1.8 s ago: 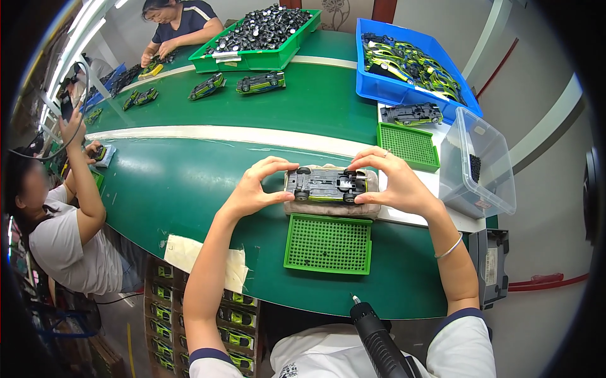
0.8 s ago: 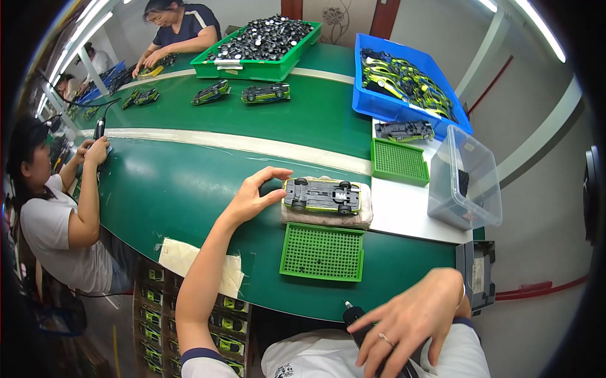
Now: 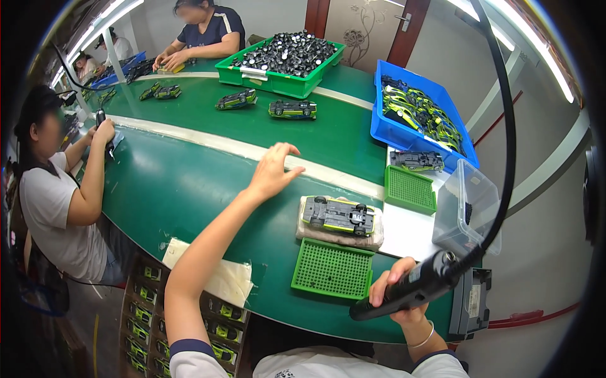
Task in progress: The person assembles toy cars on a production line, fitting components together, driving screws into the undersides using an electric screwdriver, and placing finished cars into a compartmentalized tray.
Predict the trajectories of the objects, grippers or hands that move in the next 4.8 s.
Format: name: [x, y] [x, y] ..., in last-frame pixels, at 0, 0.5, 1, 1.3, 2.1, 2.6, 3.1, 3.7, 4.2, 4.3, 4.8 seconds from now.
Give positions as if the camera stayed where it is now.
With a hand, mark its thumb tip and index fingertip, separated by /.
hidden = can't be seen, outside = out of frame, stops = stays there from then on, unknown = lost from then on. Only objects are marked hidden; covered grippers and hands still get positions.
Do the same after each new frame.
black electric screwdriver: [409, 287] [419, 324] [417, 305] [403, 272] [421, 263] [461, 213] [426, 220] [464, 222] [446, 169] [441, 169] [436, 168]
lime green and black toy car: [293, 110] [298, 111] [253, 165] [237, 181] stops
left hand: [302, 168]/[296, 152] [289, 124]/[288, 108] [248, 181]/[241, 166] [242, 195]/[232, 180] [330, 232]/[332, 200] [328, 229]/[330, 200] [325, 235]/[332, 207] [332, 237]/[348, 210] [340, 236]/[354, 214] stops
right hand: [395, 317]/[392, 274] [437, 316]/[435, 285] [434, 309]/[430, 276] [371, 303]/[442, 260] [406, 284]/[407, 254] [480, 249]/[449, 184] [411, 262]/[382, 208] [469, 279]/[430, 196] [441, 202]/[408, 166] [437, 200]/[404, 166] [434, 203]/[397, 171]

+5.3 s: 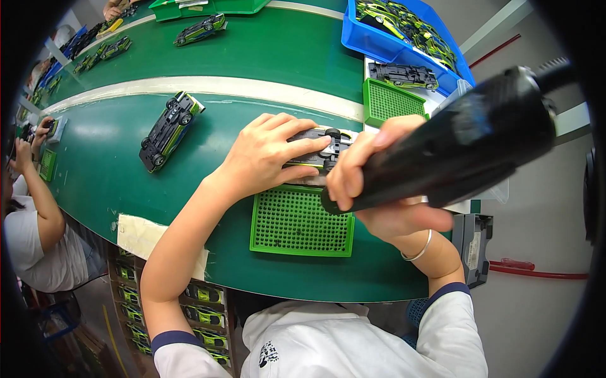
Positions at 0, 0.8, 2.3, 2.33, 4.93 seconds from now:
black electric screwdriver: [445, 146] [447, 130] [398, 13] [430, 28] hidden
lime green and black toy car: [312, 151] [295, 147] [303, 148] [303, 148] outside
left hand: [311, 168]/[325, 141] [270, 181]/[284, 115] [266, 173]/[268, 129] [266, 171]/[269, 125] [173, 371]/[159, 375]
right hand: [471, 248]/[386, 134] [441, 244]/[348, 124] [475, 127]/outside [532, 150]/outside unknown

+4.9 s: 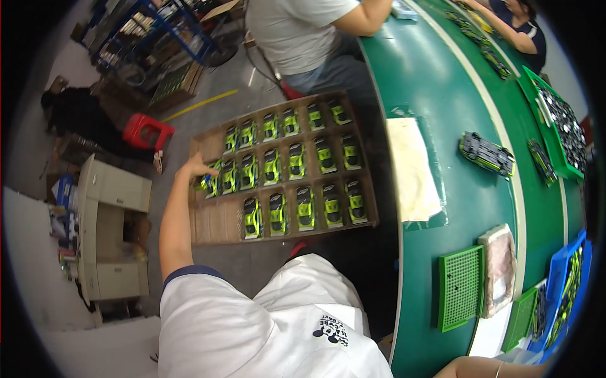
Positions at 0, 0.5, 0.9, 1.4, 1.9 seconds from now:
lime green and black toy car: [206, 180] [219, 220] [239, 225] stops
left hand: [216, 175]/[202, 158] [231, 221]/[214, 205] [239, 147]/[227, 131] [465, 103]/[462, 89] [467, 105]/[465, 97]

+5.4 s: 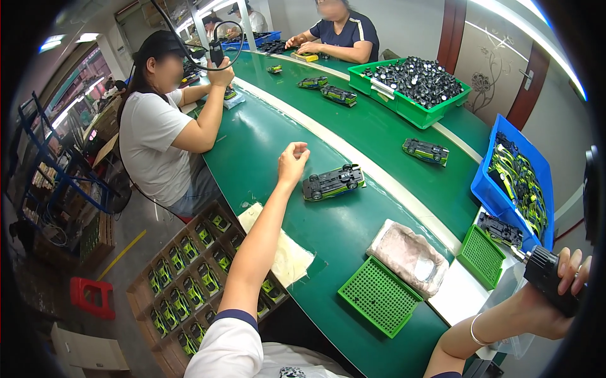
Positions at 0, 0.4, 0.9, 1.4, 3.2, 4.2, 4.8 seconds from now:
black electric screwdriver: [553, 279] [555, 280] [553, 280] hidden hidden [558, 302] [558, 302]
lime green and black toy car: [425, 151] [425, 151] [425, 151] [425, 151] [287, 60] [362, 226] [361, 225]

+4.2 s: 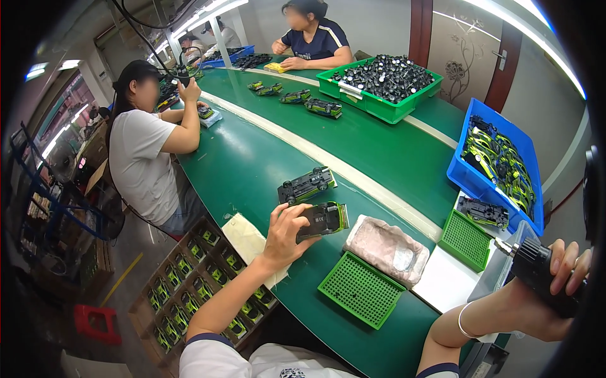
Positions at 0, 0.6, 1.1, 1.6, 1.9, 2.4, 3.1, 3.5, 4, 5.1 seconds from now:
black electric screwdriver: [547, 274] [545, 274] [535, 276] [534, 276] [534, 277] [518, 298] [467, 348] [457, 342] [488, 260] [414, 229]
lime green and black toy car: [317, 220] [317, 219] [316, 218] [317, 219] [316, 221] [370, 226] [402, 247] [395, 244] [383, 244] [359, 230]

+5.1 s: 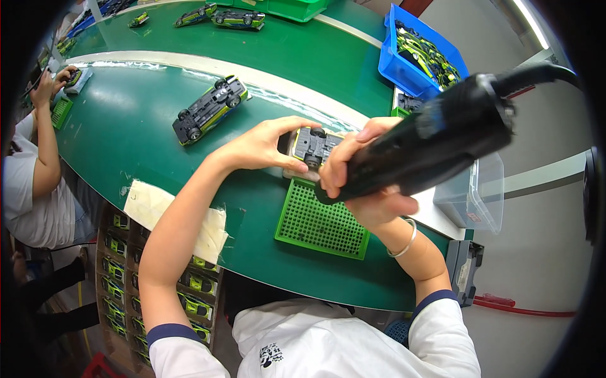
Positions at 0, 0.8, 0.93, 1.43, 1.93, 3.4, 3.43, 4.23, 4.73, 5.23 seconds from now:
black electric screwdriver: [421, 140] [414, 59] [418, 58] [409, 64] [416, 69] [402, 55] [411, 67] [382, 121] [497, 139] [466, 120]
lime green and black toy car: [329, 151] [331, 159] [332, 158] [330, 156] [332, 161] [331, 157] [331, 157] [315, 150] [332, 155] [331, 157]
left hand: [305, 174]/[318, 127] [306, 161]/[310, 136] [308, 156]/[304, 146] [311, 164]/[315, 135] [309, 180]/[315, 132] [304, 173]/[312, 130] [305, 174]/[313, 130] [301, 172]/[312, 130] stops
right hand: [435, 218]/[360, 127] [429, 104]/[355, 57] [433, 103]/[357, 58] [432, 110]/[361, 61] [442, 114]/[368, 64] [432, 112]/[338, 59] [456, 124]/[351, 57] [392, 198]/[312, 133] [519, 194]/[466, 112] [473, 159]/[421, 114]

